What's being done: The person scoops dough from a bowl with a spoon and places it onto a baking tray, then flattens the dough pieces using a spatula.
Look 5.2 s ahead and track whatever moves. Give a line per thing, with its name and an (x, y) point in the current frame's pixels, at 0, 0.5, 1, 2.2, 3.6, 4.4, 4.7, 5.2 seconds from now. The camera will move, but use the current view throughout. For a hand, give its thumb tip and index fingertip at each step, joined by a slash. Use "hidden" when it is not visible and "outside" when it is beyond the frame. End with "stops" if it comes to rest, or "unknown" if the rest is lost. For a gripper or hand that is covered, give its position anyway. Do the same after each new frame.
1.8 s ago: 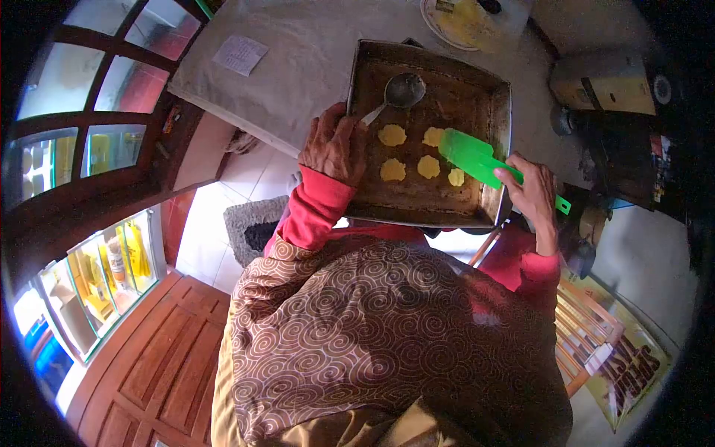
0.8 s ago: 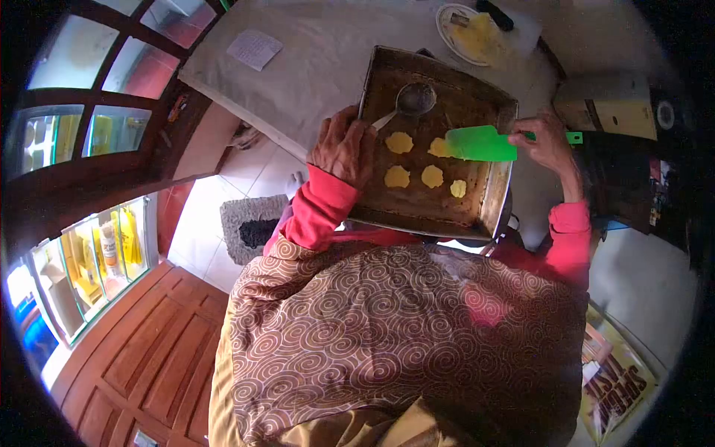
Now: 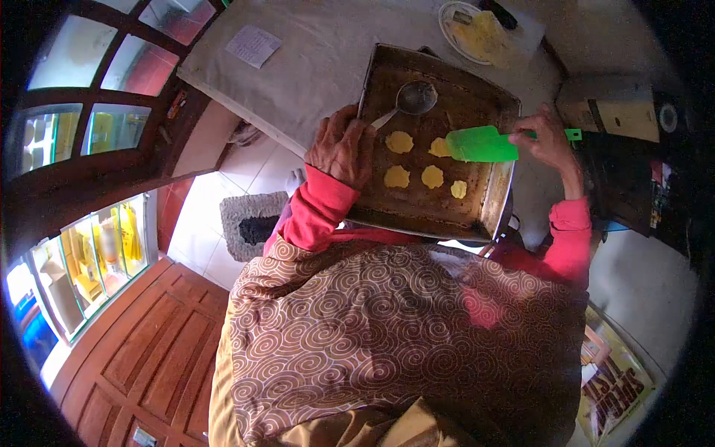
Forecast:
green plastic spatula: (496, 143) (489, 135) (506, 145) (476, 190) (496, 171) (499, 184) (494, 182) (501, 188)
right hand: (513, 138)/(519, 135) (506, 130)/(511, 124) (526, 151)/(532, 149) (478, 233)/(483, 193) (510, 201)/(505, 178) (511, 212)/(510, 192) (510, 213)/(506, 190) (514, 218)/(512, 195)

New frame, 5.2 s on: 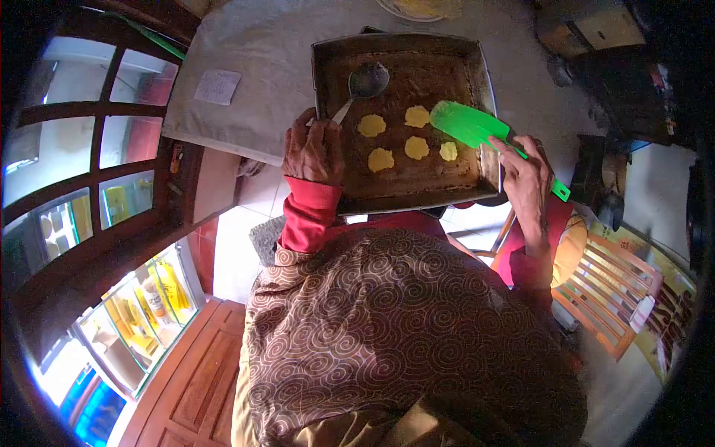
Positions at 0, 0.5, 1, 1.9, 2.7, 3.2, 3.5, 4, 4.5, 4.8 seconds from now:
green plastic spatula: (484, 134) (483, 139) (489, 132) (529, 222) (517, 182) (516, 179) (515, 179) (510, 174) (509, 177) (498, 191)
large metal spoon: (360, 91) (359, 91) (360, 90) (481, 171) (477, 199) (477, 171) (470, 166) (475, 166) (468, 162) (463, 158)
small lump of yellow dough: hidden hidden hidden hidden hidden hidden hidden hidden (489, 174) (476, 182)
left hand: (331, 130)/(328, 123) (331, 127)/(327, 119) (332, 127)/(328, 120) (437, 218)/(433, 215) (457, 206)/(458, 205) (464, 186)/(458, 182) (456, 184)/(455, 181) (465, 181)/(461, 178) (455, 179)/(452, 179) (452, 178)/(449, 174)
right hand: (509, 161)/(497, 137) (508, 163)/(494, 143) (513, 163)/(502, 141) (537, 229)/(538, 226) (524, 182)/(524, 178) (522, 180)/(523, 174) (521, 179)/(522, 173) (514, 178)/(516, 172) (515, 179)/(513, 174) (505, 193)/(504, 187)

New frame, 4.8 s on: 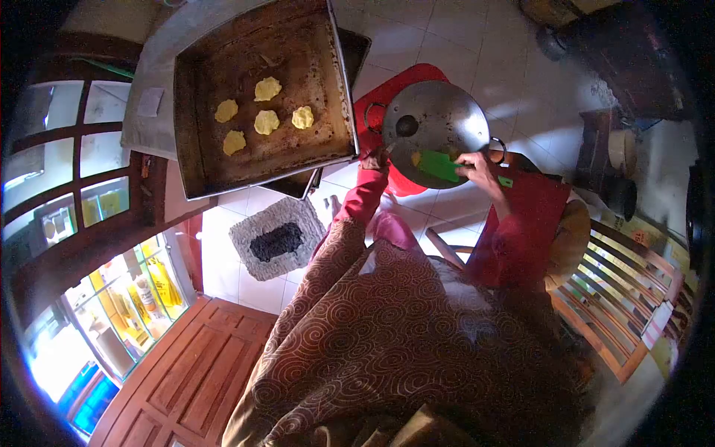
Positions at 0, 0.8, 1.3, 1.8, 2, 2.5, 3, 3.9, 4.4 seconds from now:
green plastic spatula: (447, 169) (446, 86) (299, 94) (304, 84) (304, 89) (304, 97) (310, 106) (312, 100) (306, 89)
large metal spoon: (400, 134) (352, 226) (179, 211) (165, 126) (182, 88) (262, 61) (266, 57) (250, 58) (256, 64)
small lump of yellow dough: (417, 160) (400, 53) (302, 66) (312, 71) (314, 76) hidden hidden (324, 77) (325, 67)
left hand: (387, 159)/(386, 154) (322, 259)/(323, 248) (160, 254)/(176, 255) (141, 172)/(153, 172) (156, 134)/(160, 126) (239, 111)/(235, 74) (234, 107)/(238, 76) (236, 105)/(222, 69) (237, 119)/(228, 86)
right hand: (457, 170)/(456, 163) (486, 117)/(491, 92) (349, 143)/(312, 91) (333, 141)/(306, 80) (323, 152)/(301, 90) (330, 160)/(297, 103) (328, 168)/(303, 117) (337, 157)/(311, 107) (338, 152)/(307, 92)

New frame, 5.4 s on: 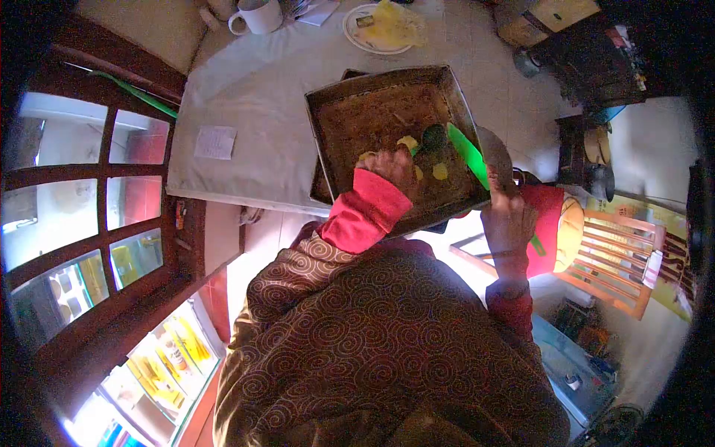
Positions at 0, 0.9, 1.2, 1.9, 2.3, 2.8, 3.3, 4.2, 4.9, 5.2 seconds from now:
large metal spoon: (426, 143) (423, 140) (423, 137) (430, 122) (392, 119) (377, 121) stops
left hand: (413, 173)/(400, 159) (399, 161)/(390, 153) (399, 156)/(388, 148) (400, 134)/(395, 127) (358, 141)/(353, 135) (348, 145)/(342, 143) stops
right hand: (492, 203)/(488, 168) (482, 183)/(490, 162) (486, 184)/(497, 163) (493, 182)/(496, 163) (491, 178)/(501, 164) (479, 181)/(484, 167) (484, 186)/(485, 176) (477, 189)/(483, 175) (485, 190)/(492, 177) (482, 195)/(488, 180)

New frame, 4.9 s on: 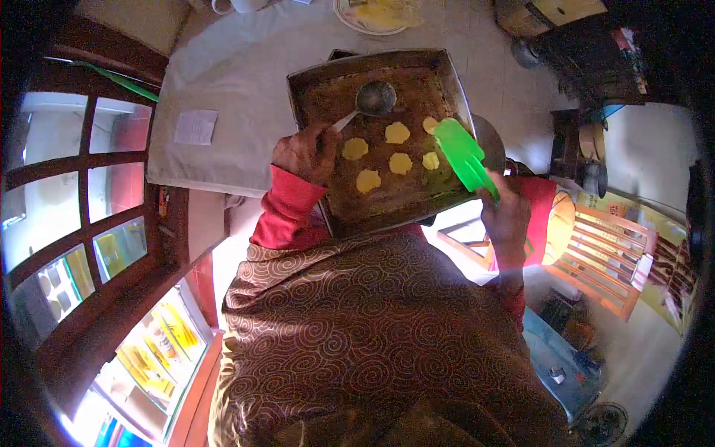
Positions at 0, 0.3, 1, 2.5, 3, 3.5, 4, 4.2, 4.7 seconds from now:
green plastic spatula: (467, 164) (466, 166) (466, 167) (465, 162) (464, 161) (467, 167) (466, 163) (459, 162) (453, 160)
right hand: (480, 185)/(487, 171) (476, 190)/(483, 174) (483, 192)/(486, 174) (481, 185)/(487, 166) (478, 187)/(484, 172) (481, 192)/(488, 182) (480, 190)/(488, 182) (477, 186)/(481, 176) (465, 180)/(475, 179)

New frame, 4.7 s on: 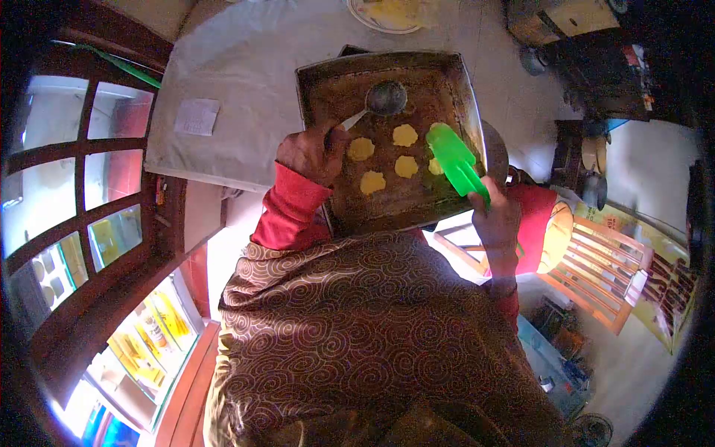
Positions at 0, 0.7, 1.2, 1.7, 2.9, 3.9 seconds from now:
green plastic spatula: (460, 168) (461, 170) (495, 139) (480, 104) (462, 94) (458, 86)
large metal spoon: (374, 106) (374, 107) (373, 108) (358, 113) (350, 119) (349, 121)
left hand: (346, 134)/(338, 129) (342, 132)/(337, 131) (342, 133)/(336, 132) (327, 151)/(325, 151) (325, 157)/(320, 155) (322, 160)/(318, 157)
right hand: (471, 189)/(481, 189) (470, 193)/(481, 192) (521, 155)/(519, 133) (500, 87)/(487, 83) (472, 70)/(462, 68) (473, 61)/(456, 63)

